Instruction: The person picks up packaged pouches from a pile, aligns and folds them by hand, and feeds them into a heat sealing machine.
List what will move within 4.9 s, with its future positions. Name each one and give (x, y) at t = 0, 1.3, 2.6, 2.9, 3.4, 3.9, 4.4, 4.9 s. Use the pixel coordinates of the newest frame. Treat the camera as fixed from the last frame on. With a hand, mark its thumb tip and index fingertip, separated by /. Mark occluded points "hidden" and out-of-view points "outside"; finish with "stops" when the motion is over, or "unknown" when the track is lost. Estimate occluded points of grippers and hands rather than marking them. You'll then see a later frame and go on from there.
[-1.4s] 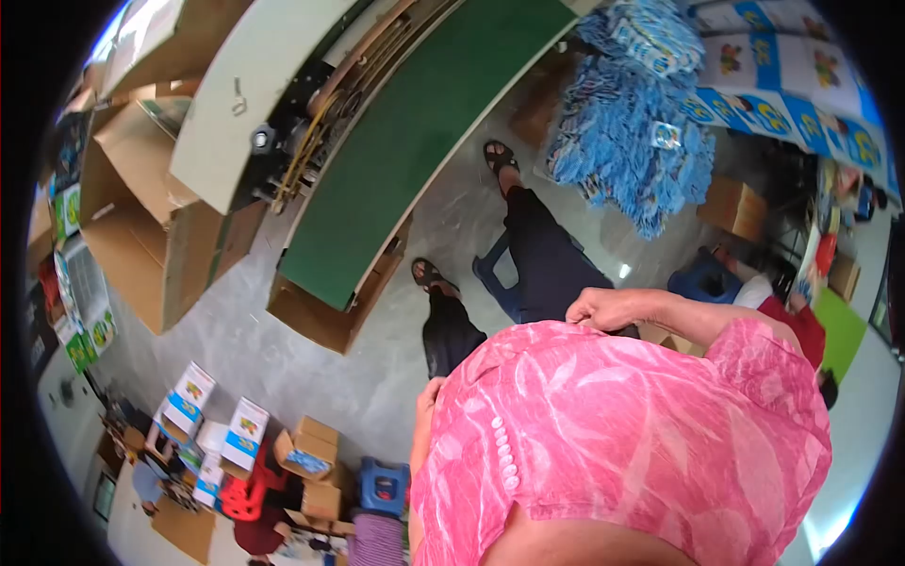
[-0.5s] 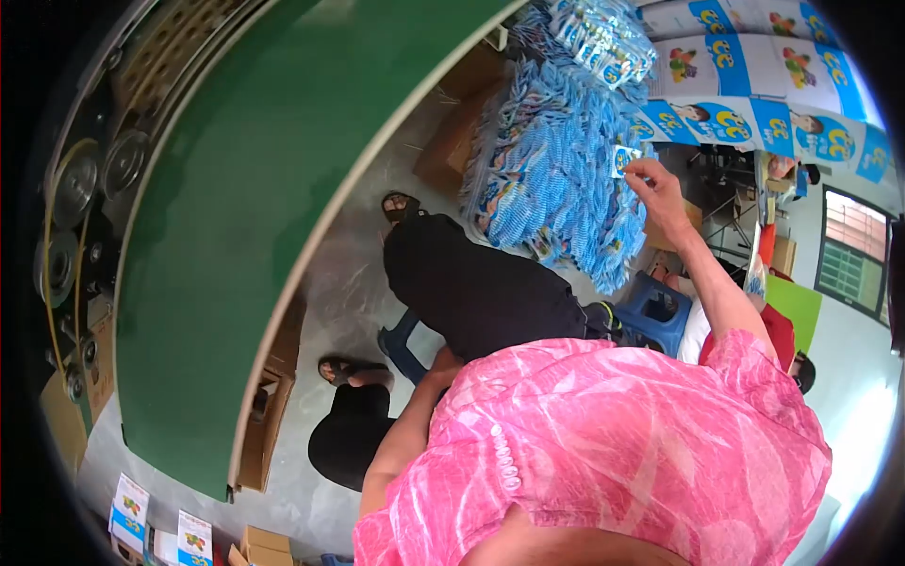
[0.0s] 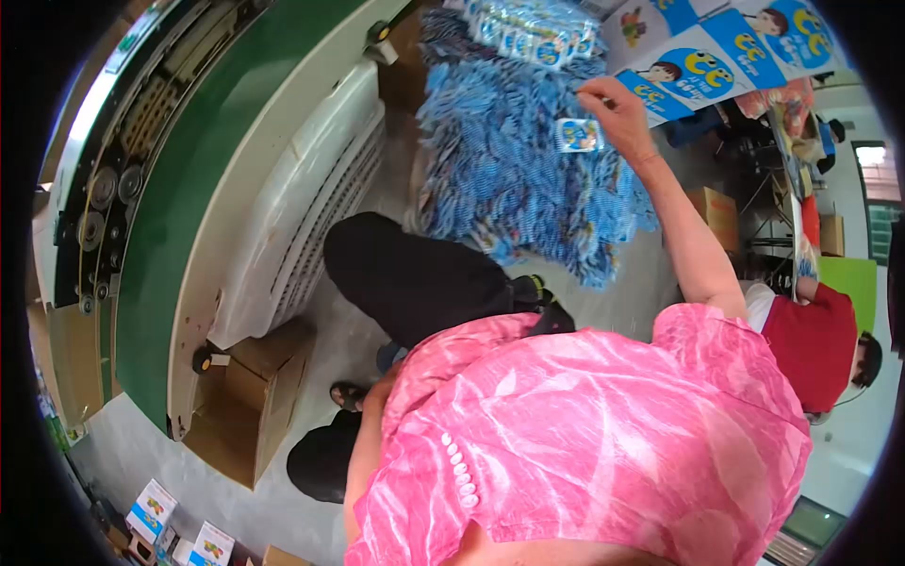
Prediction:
blue and white candy pouch: (577, 136) (403, 257) outside (280, 7) (206, 79) (141, 193) (115, 315) (224, 440)
left hand: (393, 397)/(401, 372) (429, 301)/(409, 275) (287, 416)/(278, 411) (286, 486)/(281, 483) (297, 477)/(294, 477) (297, 485)/(296, 486) (295, 487)/(294, 488) (214, 516)/(208, 496)
right hand: (584, 105)/(583, 95) (425, 279)/(396, 251) outside (268, 7)/(270, 9) (188, 100)/(195, 97) (130, 223)/(135, 216) (115, 337)/(118, 327) (249, 474)/(240, 464)

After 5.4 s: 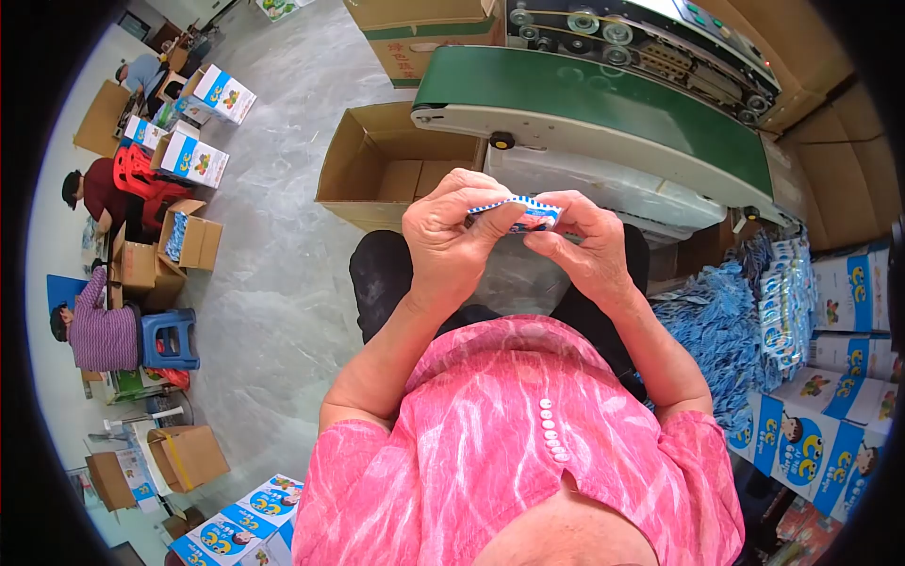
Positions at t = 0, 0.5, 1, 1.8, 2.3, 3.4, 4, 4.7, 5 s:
blue and white candy pouch: (518, 214) (496, 216) (352, 139) hidden hidden hidden hidden hidden hidden
stack of blue and white pouches: hidden hidden hidden hidden hidden (731, 439) (737, 437) (700, 351) (644, 266)
left hand: (520, 209)/(515, 202) (490, 228)/(494, 235) (334, 141)/(340, 144) (379, 208)/(369, 197) (382, 205)/(372, 195) (391, 197)/(381, 192) (387, 196)/(380, 191) (679, 349)/(715, 301) (647, 299)/(650, 273)
right hand: (532, 232)/(531, 206) (542, 223)/(536, 209) (587, 263)/(581, 257) (575, 272)/(577, 265) (595, 275)/(597, 269) (734, 428)/(732, 435) (742, 438)/(742, 440) (721, 348)/(718, 328) (676, 277)/(667, 254)

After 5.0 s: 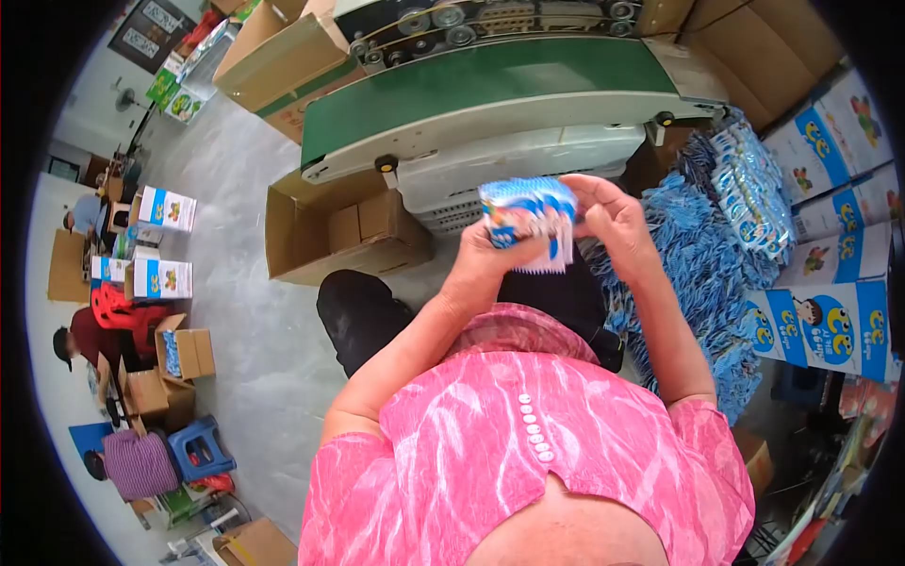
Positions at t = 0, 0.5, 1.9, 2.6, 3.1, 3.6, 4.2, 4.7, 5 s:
stack of blue and white pouches: (529, 221) (492, 203) (380, 257) (371, 268) (377, 265) (365, 269) (354, 273) (349, 274) (340, 245)
blue and white candy pouch: hidden (532, 179) (588, 34) (643, 43) (609, 35) (528, 33) (418, 50) (353, 83) (328, 176)
left hand: (547, 251)/(544, 224) (509, 227)/(503, 198) (393, 268)/(378, 249) (384, 278)/(369, 260) (391, 274)/(376, 257) (380, 277)/(366, 262) (367, 282)/(354, 265) (362, 282)/(352, 264) (362, 248)/(347, 216)
right hand: (570, 217)/(553, 198) (549, 202)/(532, 199) (586, 35)/(587, 38) (640, 46)/(640, 50) (609, 37)/(609, 38) (526, 31)/(529, 35) (415, 54)/(425, 54) (357, 90)/(360, 89) (343, 195)/(340, 192)

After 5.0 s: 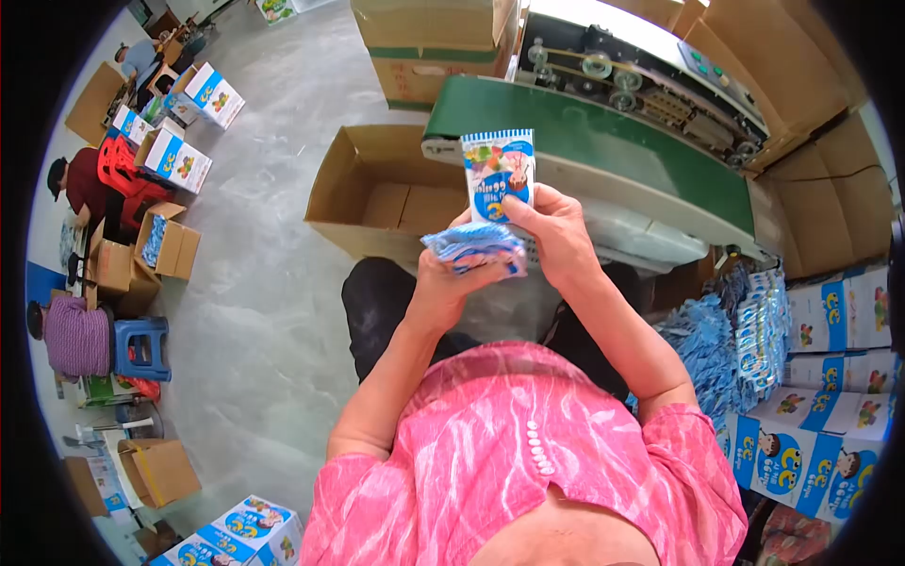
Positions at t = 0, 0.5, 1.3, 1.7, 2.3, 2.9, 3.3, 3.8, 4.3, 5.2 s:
stack of blue and white pouches: (475, 249) (536, 309) (556, 339) (553, 346) (537, 355) (530, 329) (522, 329) (396, 191) (503, 241) (570, 231)
blue and white candy pouch: (499, 174) (512, 227) (522, 275) (518, 290) (517, 299) (522, 285) (509, 262) (452, 234) (400, 210) (400, 210)
blue and white candy pouch: hidden hidden hidden hidden hidden hidden hidden hidden (534, 249) (716, 190)
left hand: (499, 264)/(490, 221) (548, 314)/(547, 283) (562, 336)/(565, 303) (557, 327)/(553, 305) (547, 319)/(535, 306) (533, 321)/(527, 295) (527, 316)/(530, 295) (414, 195)/(400, 182) (513, 260)/(502, 232) (575, 247)/(566, 217)
right hand: (508, 204)/(500, 196) (581, 266)/(578, 249) (594, 302)/(623, 292) (604, 320)/(628, 306) (588, 357)/(608, 335) (561, 301)/(582, 282) (573, 262)/(582, 260) (579, 241)/(569, 237) (545, 254)/(535, 251) (721, 203)/(706, 196)

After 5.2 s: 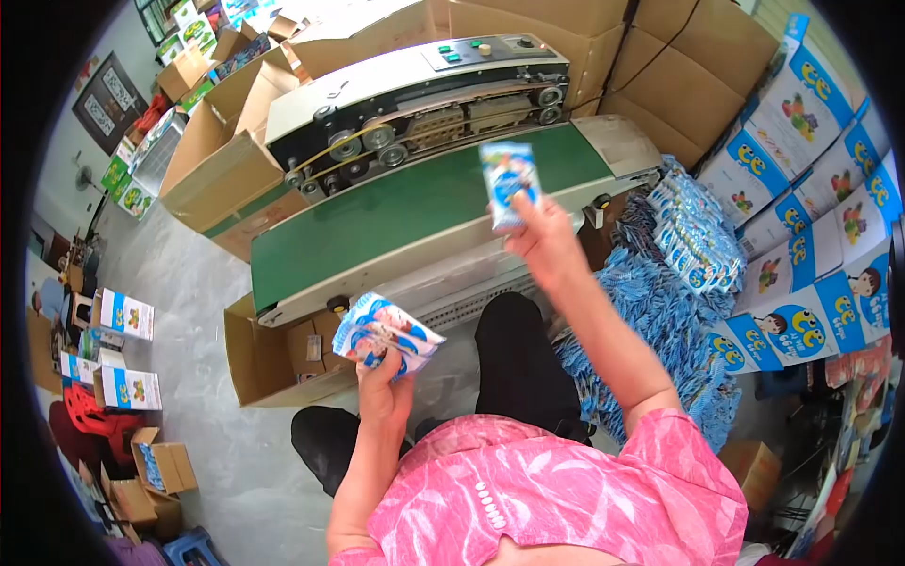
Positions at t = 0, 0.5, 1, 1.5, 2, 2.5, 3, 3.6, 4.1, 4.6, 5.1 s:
stack of blue and white pouches: (386, 337) (380, 353) (372, 364) (354, 382) (333, 395) (321, 390) (384, 432) (384, 437) (376, 452) (384, 467) (386, 467)
blue and white candy pouch: (511, 184) (565, 123) (497, 137) (416, 158) (333, 192) (335, 297) (397, 348) (403, 360) (399, 381) (411, 403) (426, 406)
left hand: (395, 351)/(380, 324) (390, 363)/(372, 340) (380, 373)/(366, 349) (366, 391)/(347, 369) (345, 403)/(324, 383) (340, 399)/(322, 382) (383, 426)/(366, 412) (378, 427)/(363, 414) (378, 443)/(355, 432) (388, 445)/(366, 434) (394, 447)/(370, 436)
right hand: (521, 195)/(506, 197) (564, 121)/(563, 122) (491, 136)/(491, 135) (401, 164)/(401, 164) (312, 208)/(313, 205) (319, 358)/(311, 341) (363, 383)/(358, 371) (372, 405)/(376, 391) (363, 432)/(366, 417) (381, 464)/(383, 435) (389, 457)/(391, 434)

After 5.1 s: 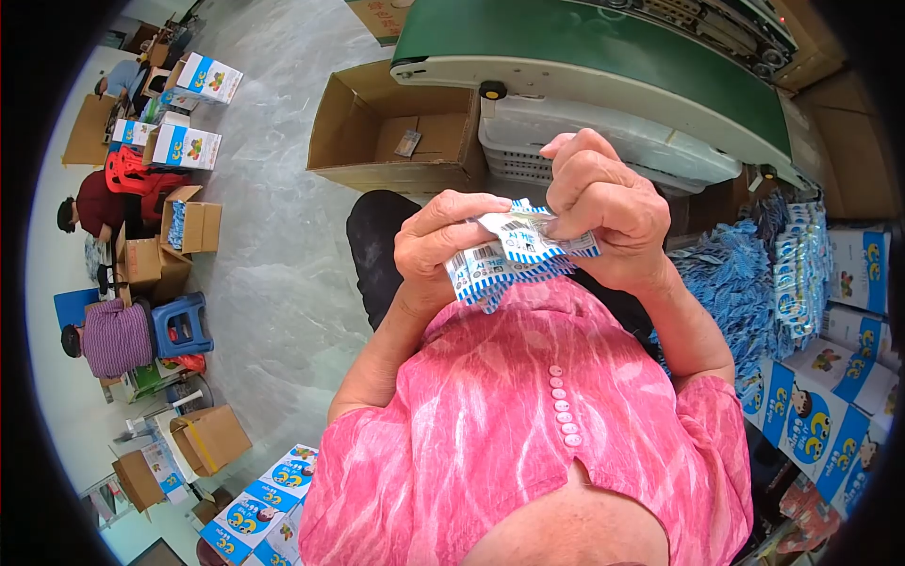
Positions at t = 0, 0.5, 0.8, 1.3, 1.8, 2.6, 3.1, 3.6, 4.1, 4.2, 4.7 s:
stack of blue and white pouches: (498, 272) (498, 276) (490, 256) (398, 136) (508, 137) (512, 168) (495, 175) (505, 172) (503, 177) (499, 178) (483, 179)
blue and white candy pouch: (537, 236) (536, 237) (517, 215) (450, 175) (391, 144) stops
blue and white candy pouch: hidden hidden hidden hidden (670, 87) (756, 75) (707, 46) (783, 94) (728, 54) (713, 46) (629, 7)
left hand: (519, 254)/(504, 224) (513, 253)/(501, 226) (494, 236)/(477, 213) (411, 145)/(396, 129) (524, 154)/(509, 129) (527, 184)/(512, 156) (508, 193)/(493, 165) (521, 195)/(507, 161) (519, 202)/(508, 170) (516, 202)/(505, 170) (500, 201)/(487, 171)
right hand: (533, 256)/(559, 227) (539, 265)/(565, 235) (536, 277)/(552, 215) (521, 172)/(516, 146) (685, 98)/(666, 94) (761, 75)/(758, 80) (714, 52)/(712, 56) (783, 97)/(782, 99) (729, 54)/(731, 60) (713, 45)/(715, 50) (627, 5)/(630, 11)

